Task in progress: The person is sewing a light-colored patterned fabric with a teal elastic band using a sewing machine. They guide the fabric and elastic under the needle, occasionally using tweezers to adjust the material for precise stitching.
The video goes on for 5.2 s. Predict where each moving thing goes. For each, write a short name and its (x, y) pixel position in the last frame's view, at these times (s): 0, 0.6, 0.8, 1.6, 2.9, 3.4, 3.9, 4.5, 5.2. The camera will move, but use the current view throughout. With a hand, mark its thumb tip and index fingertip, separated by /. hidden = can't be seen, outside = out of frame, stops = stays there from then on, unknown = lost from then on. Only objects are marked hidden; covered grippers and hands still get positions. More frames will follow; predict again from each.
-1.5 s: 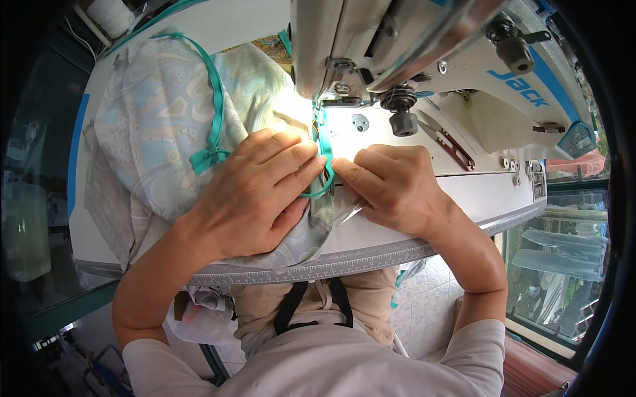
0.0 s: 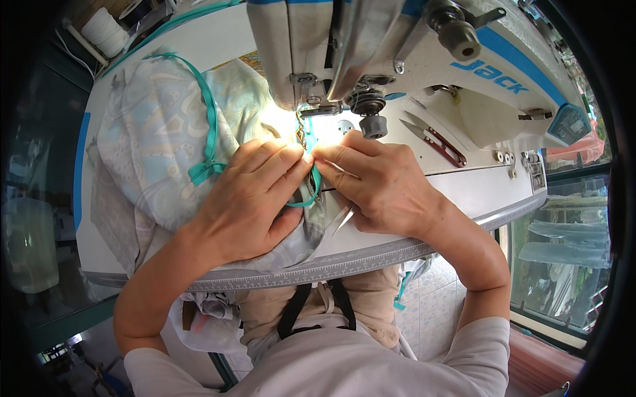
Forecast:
light patterned fabric: (194, 149) (193, 146) (193, 145) (191, 144) (189, 142) (188, 138) (187, 135) (186, 134) (179, 183)
teal zipper tape: (314, 171) (315, 171) (317, 169) (317, 156) (311, 163) (312, 156) (311, 148) (314, 142) (286, 201)
metal tweezers: (345, 219) (343, 220) (344, 219) (342, 197) (350, 212) (348, 210) (347, 193) (463, 158) (436, 169)
left hand: (290, 211)/(311, 158) (287, 213)/(311, 165) (289, 210)/(313, 162) (290, 198)/(312, 146) (291, 185)/(311, 144) (290, 184)/(309, 148) (293, 168)/(309, 138) (293, 165)/(307, 138) (235, 247)/(247, 238)
right hand: (344, 191)/(330, 168) (347, 195)/(322, 165) (347, 192)/(327, 164) (343, 175)/(319, 142) (346, 185)/(322, 164) (344, 184)/(316, 159) (356, 170)/(323, 147) (449, 146)/(449, 132) (445, 154)/(432, 129)

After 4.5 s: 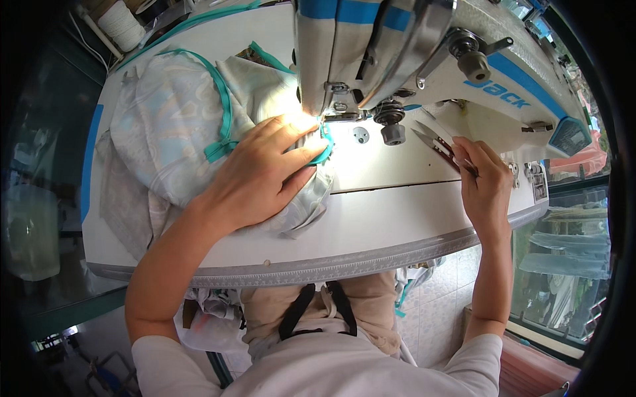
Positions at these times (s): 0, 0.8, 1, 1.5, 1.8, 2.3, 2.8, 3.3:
light patterned fabric: (202, 133) (193, 180) (176, 200) (192, 197) (201, 206) (203, 202) (203, 202) (193, 186)
teal zipper tape: (327, 147) (299, 202) (292, 232) (288, 274) (289, 277) (286, 316) (303, 304) (304, 264)
metal tweezers: (468, 167) (441, 177) (385, 258) (324, 318) (325, 326) (327, 342) (362, 337) (349, 338)
left hand: (306, 168)/(321, 143) (246, 245)/(259, 237) (270, 279)/(272, 263) (219, 262)/(209, 254) (233, 263)/(226, 267) (277, 327)/(293, 312) (313, 329)/(314, 324) (273, 231)/(281, 237)
right hand: (455, 155)/(455, 142) (450, 163)/(439, 139) (362, 240)/(337, 226) (294, 305)/(291, 305) (264, 307)/(264, 293) (288, 359)/(283, 375) (321, 352)/(317, 368) (313, 368)/(318, 373)

